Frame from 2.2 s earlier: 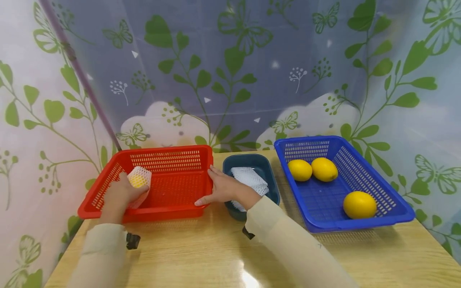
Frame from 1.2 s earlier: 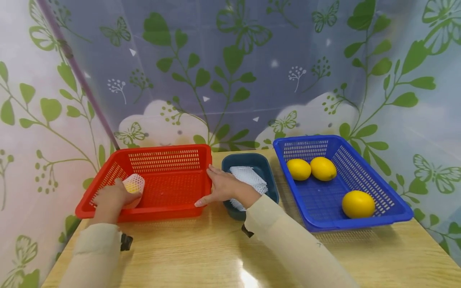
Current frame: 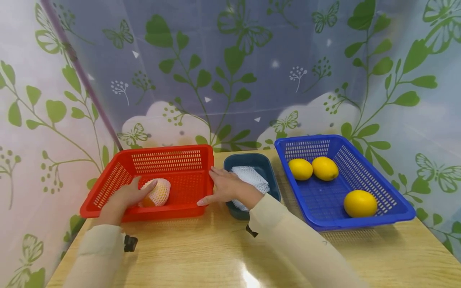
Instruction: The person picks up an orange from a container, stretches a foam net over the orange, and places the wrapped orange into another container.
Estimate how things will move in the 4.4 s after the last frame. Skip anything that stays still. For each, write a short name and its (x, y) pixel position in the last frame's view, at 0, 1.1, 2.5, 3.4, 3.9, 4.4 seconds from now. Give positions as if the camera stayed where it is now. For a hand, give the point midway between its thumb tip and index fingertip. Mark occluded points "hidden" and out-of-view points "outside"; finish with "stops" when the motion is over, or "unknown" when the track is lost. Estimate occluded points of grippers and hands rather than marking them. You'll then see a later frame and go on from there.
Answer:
orange: (360, 204) (360, 204) (360, 204) (360, 204) (357, 203) (353, 177)
left hand: (152, 178) (199, 165) (300, 203) (308, 206) (308, 205) unknown
right hand: (206, 183) (272, 176) (343, 174) (346, 194) (345, 191) (336, 171)

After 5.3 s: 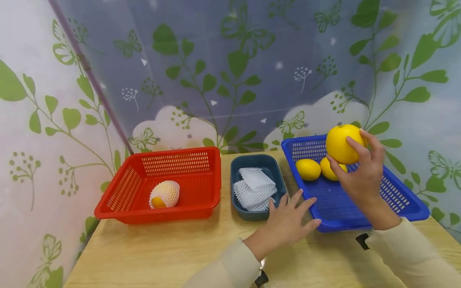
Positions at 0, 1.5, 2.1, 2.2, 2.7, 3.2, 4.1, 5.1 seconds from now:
orange: (345, 145) (262, 185) (254, 201) (253, 208) (251, 233) (253, 236) (253, 239) (252, 241)
left hand: (313, 202) (259, 178) (252, 195) (251, 201) (249, 224) (252, 227) (255, 231) (256, 233)
right hand: (334, 148) (272, 172) (257, 192) (256, 198) (252, 222) (254, 224) (260, 176) (258, 174)

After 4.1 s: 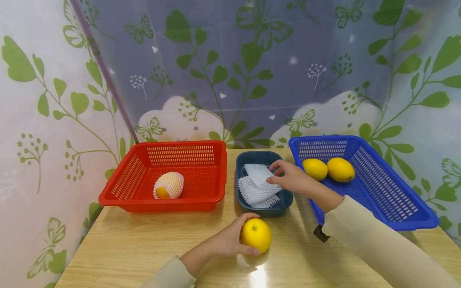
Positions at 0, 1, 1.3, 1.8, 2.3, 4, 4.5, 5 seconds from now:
white foam net: (260, 175) (259, 175) (261, 176) (262, 167) (259, 161) (248, 213) (259, 200) (265, 211)
left hand: (258, 228) (259, 231) (260, 231) (255, 218) (233, 168) (246, 184) (247, 185) (245, 194)
right hand: (266, 173) (264, 171) (267, 173) (267, 164) (268, 160) (254, 178) (261, 184) unknown

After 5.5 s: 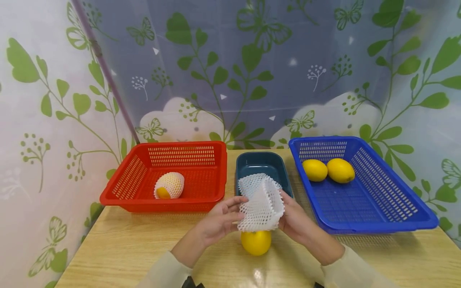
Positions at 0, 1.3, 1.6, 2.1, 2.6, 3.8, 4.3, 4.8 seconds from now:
orange: (256, 238) (256, 238) (255, 238) (255, 238) (255, 240) (258, 206) (257, 205) (261, 206)
white foam net: (261, 206) (257, 234) (255, 237) (255, 231) (255, 234) (260, 196) (261, 197) (262, 202)
left hand: (246, 205) (243, 225) (242, 230) (243, 225) (247, 227) (248, 191) (246, 191) (248, 197)

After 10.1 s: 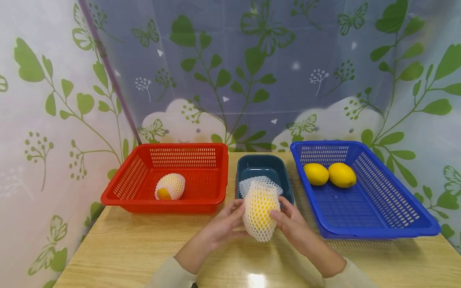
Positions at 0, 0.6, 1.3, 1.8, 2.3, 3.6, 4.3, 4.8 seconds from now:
orange: (261, 210) (259, 212) (258, 216) (260, 219) (259, 217) (244, 207) (173, 162) (140, 159)
white foam net: (261, 210) (259, 213) (259, 216) (261, 219) (259, 217) (244, 208) (173, 161) (140, 160)
left hand: (247, 199) (247, 197) (253, 201) (255, 203) (251, 202) (241, 196) (172, 154) (144, 154)
right hand: (266, 200) (265, 202) (266, 205) (268, 207) (265, 203) (257, 195) (229, 183) (210, 183)

